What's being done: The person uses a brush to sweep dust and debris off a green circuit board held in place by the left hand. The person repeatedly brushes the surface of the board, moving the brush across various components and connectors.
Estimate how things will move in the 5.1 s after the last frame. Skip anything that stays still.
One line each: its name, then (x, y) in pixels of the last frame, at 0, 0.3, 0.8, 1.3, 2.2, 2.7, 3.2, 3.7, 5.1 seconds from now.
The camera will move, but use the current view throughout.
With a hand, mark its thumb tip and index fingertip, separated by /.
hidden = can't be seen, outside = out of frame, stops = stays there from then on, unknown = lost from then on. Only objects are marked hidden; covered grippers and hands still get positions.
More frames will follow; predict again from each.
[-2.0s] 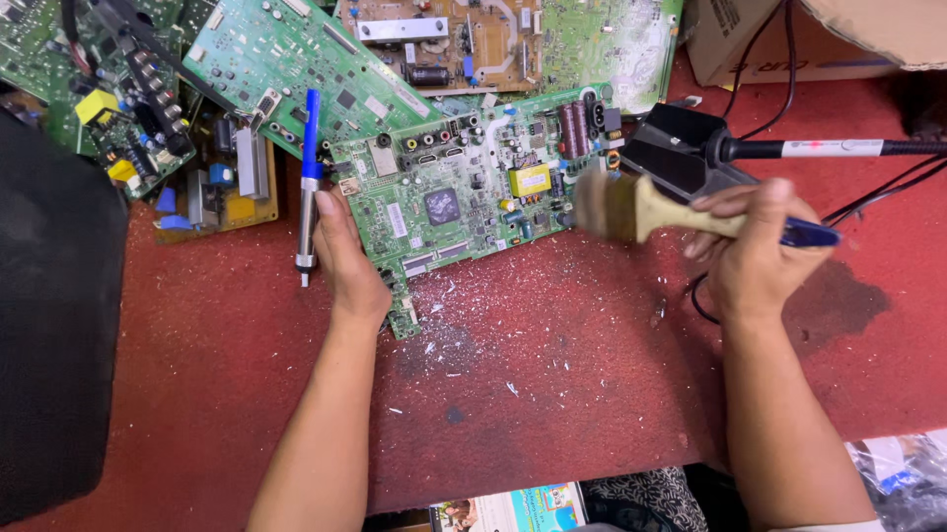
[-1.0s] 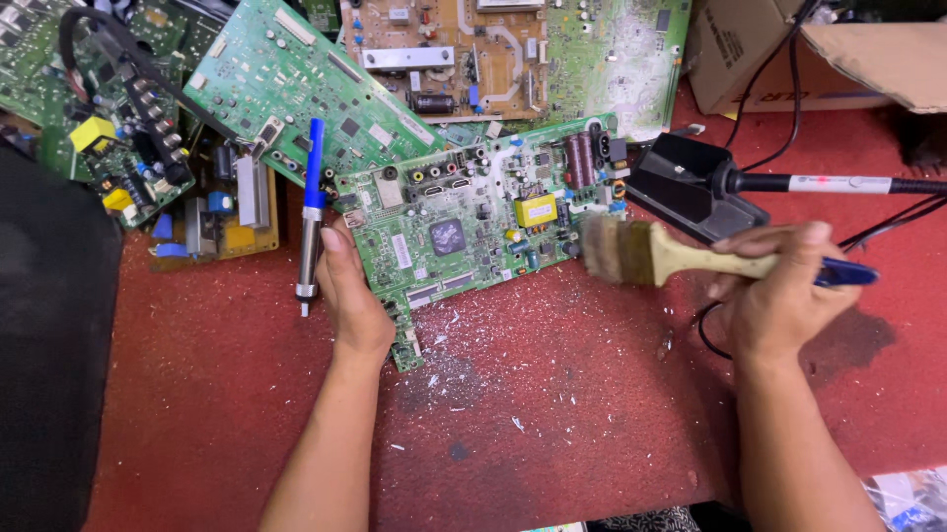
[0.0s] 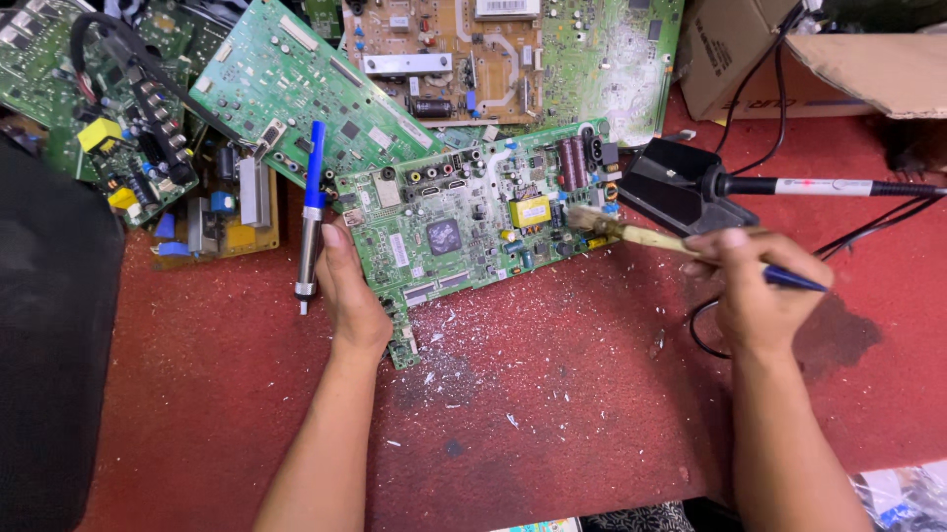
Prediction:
paintbrush with cream and blue handle: (673, 244) (694, 242) (693, 242) (683, 200) (685, 229) (632, 235) (582, 270) (519, 292) (703, 190)
left hand: (327, 239)/(334, 215) (329, 235)/(364, 214) (335, 240)/(358, 207) (354, 250)/(382, 214) (361, 252)/(391, 236) (365, 256)/(383, 217) (363, 253)/(377, 210) (350, 247)/(373, 201) (361, 244)/(389, 240)
right hand: (732, 227)/(712, 258) (758, 224)/(744, 264) (777, 214)/(727, 236) (757, 241)/(728, 227) (773, 268)/(743, 258) (705, 300)/(682, 284) (651, 301)/(634, 301) (557, 362)/(544, 351) (721, 226)/(768, 206)

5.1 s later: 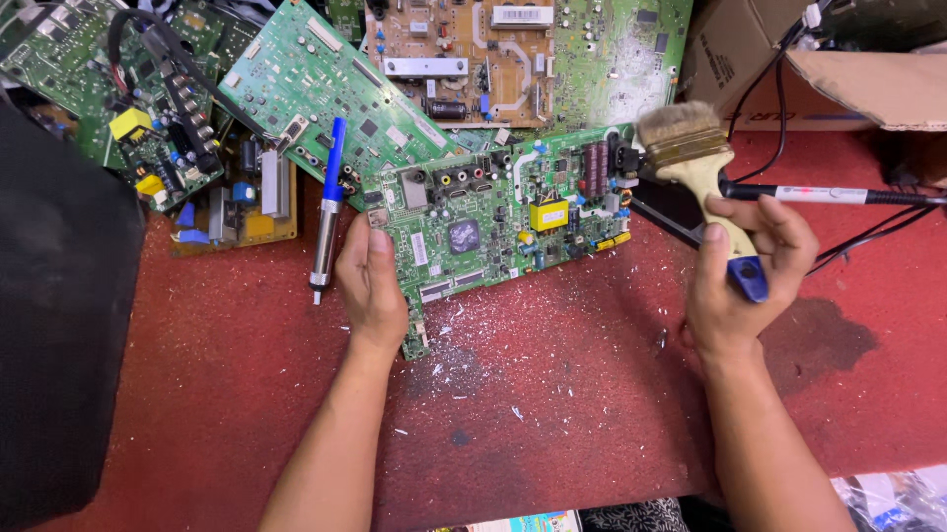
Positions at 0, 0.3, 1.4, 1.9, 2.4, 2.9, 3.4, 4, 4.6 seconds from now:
paintbrush with cream and blue handle: (707, 192) (663, 256) (663, 266) (652, 287) (645, 293) (625, 300) (621, 309) (506, 320) (585, 300)
left hand: (379, 234)/(403, 233) (370, 226)/(384, 254) (369, 220)/(382, 251) (370, 221)/(383, 251) (369, 217)/(380, 251) (362, 217)/(383, 210) (367, 219)/(393, 231) (365, 221)/(397, 234) (359, 226)/(394, 233)
right hand: (723, 227)/(769, 208) (685, 287)/(721, 258) (699, 271)/(700, 276) (701, 302)/(708, 304) (700, 318)/(712, 308) (660, 329)/(657, 324) (656, 329)/(652, 319) (559, 396)/(539, 379) (634, 348)/(627, 337)

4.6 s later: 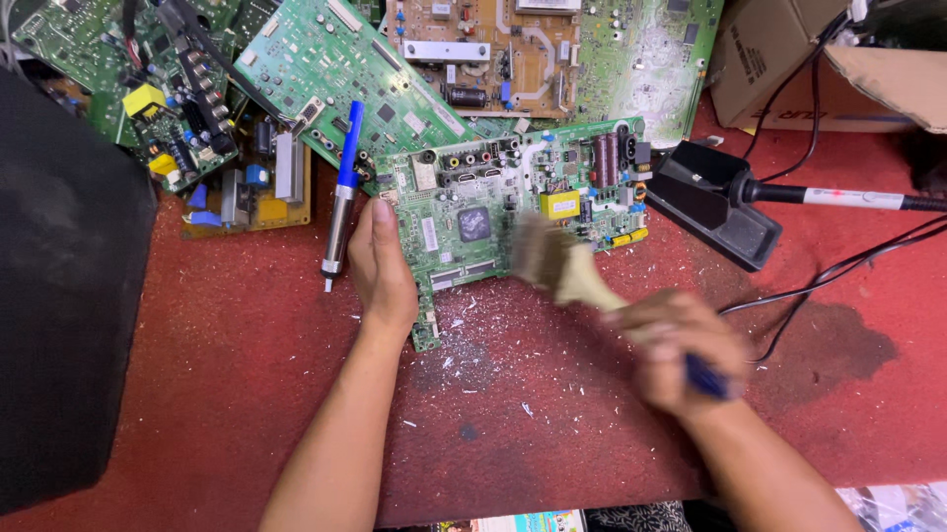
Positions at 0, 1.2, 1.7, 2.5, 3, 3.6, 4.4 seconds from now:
paintbrush with cream and blue handle: (604, 299) (637, 293) (663, 281) (696, 277) (678, 263) (681, 268) (695, 270)
left hand: (374, 214)/(408, 222) (371, 198)/(399, 189) (379, 200)/(396, 235) (377, 200)/(407, 216) (376, 200)/(405, 194) (375, 201)/(394, 233) (377, 202)/(398, 233)
right hand: (653, 349)/(647, 338) (699, 328)/(671, 313) (739, 330)/(703, 300) (800, 319)/(774, 304) (746, 286)/(721, 276) (736, 288)/(727, 284) (732, 302)/(730, 294)

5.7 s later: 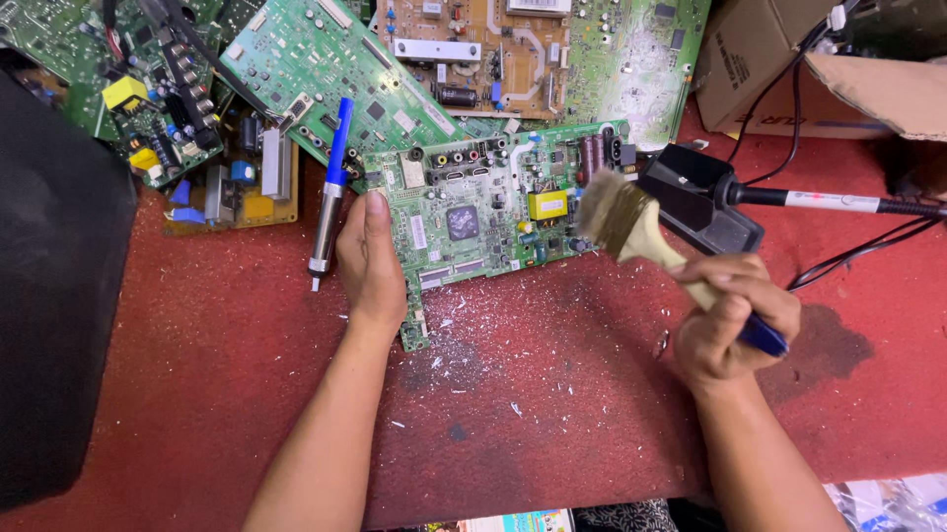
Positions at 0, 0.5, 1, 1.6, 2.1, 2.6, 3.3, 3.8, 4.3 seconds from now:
paintbrush with cream and blue handle: (673, 263) (624, 292) (666, 270) (710, 258) (687, 257) (698, 271) (686, 279) (674, 277) (568, 314)
left hand: (368, 206)/(398, 212) (364, 193)/(389, 185) (369, 195)/(386, 233) (369, 194)/(388, 228) (370, 195)/(382, 236) (375, 202)/(384, 243) (372, 196)/(397, 218) (374, 195)/(389, 230) (381, 206)/(406, 221)
right hand: (736, 301)/(713, 288) (681, 329)/(653, 320) (734, 317)/(708, 299) (792, 297)/(777, 286) (735, 280)/(715, 275) (735, 298)/(737, 292) (729, 294)/(725, 294) (752, 286)/(731, 286) (617, 371)/(599, 353)

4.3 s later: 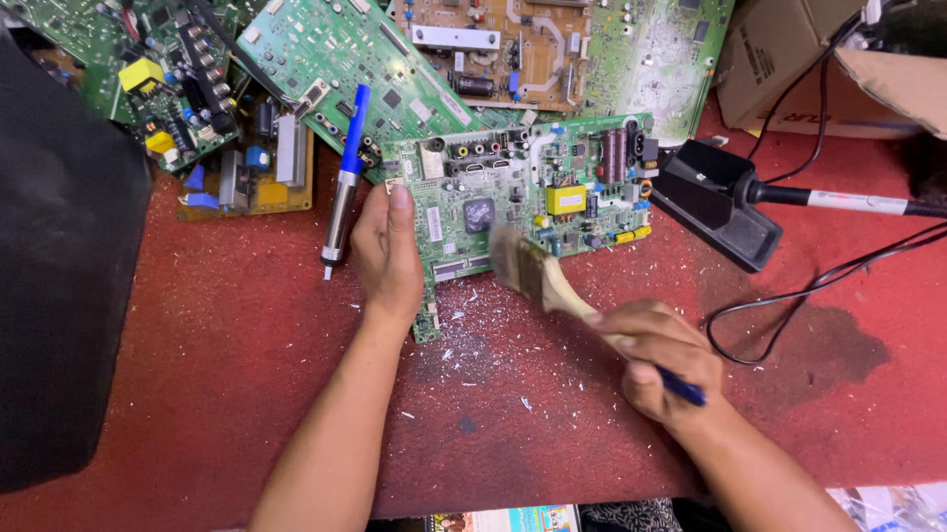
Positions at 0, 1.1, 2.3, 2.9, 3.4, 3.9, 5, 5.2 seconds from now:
paintbrush with cream and blue handle: (583, 310) (582, 261) (611, 303) (615, 260) (631, 255) (642, 226) (690, 222) (682, 202)
left hand: (396, 197)/(419, 212) (394, 190)/(420, 205) (390, 189)/(417, 210) (396, 192)/(419, 213) (411, 206)/(426, 203) (414, 208)/(423, 195) (417, 205)/(429, 180) (427, 212)/(433, 188)
right hand: (632, 370)/(613, 350) (612, 333)/(606, 312) (668, 350)/(648, 335) (649, 322)/(644, 308) (663, 317)/(661, 303) (676, 293)/(669, 280) (741, 283)/(739, 267) (718, 272)/(718, 248)

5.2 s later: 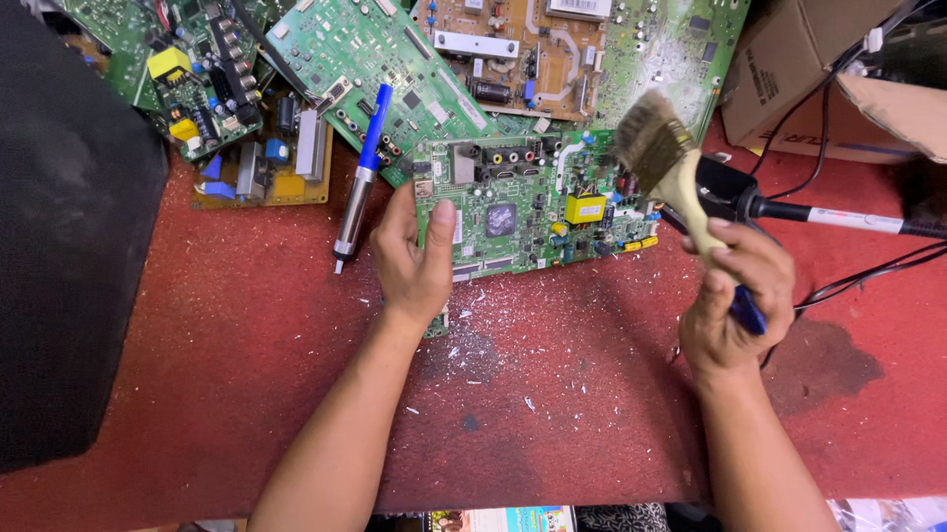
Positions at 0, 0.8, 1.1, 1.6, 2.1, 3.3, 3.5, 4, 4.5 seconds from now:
paintbrush with cream and blue handle: (691, 211) (761, 202) (749, 204) (735, 242) (744, 242) (739, 234) (741, 263) (712, 272) (705, 290)
left hand: (444, 209)/(449, 188) (439, 207)/(448, 193) (438, 209)/(445, 197) (430, 200)/(435, 210) (424, 190)/(433, 208) (421, 190)/(426, 222) (418, 189)/(428, 216) (420, 186)/(434, 192) (421, 190)/(423, 223)
right hand: (725, 279)/(724, 257) (797, 259)/(789, 254) (788, 260)/(783, 250) (811, 268)/(786, 270) (821, 274)/(804, 276) (806, 272)/(789, 266) (841, 273)/(815, 278) (732, 290)/(735, 290) (776, 296)/(740, 317)

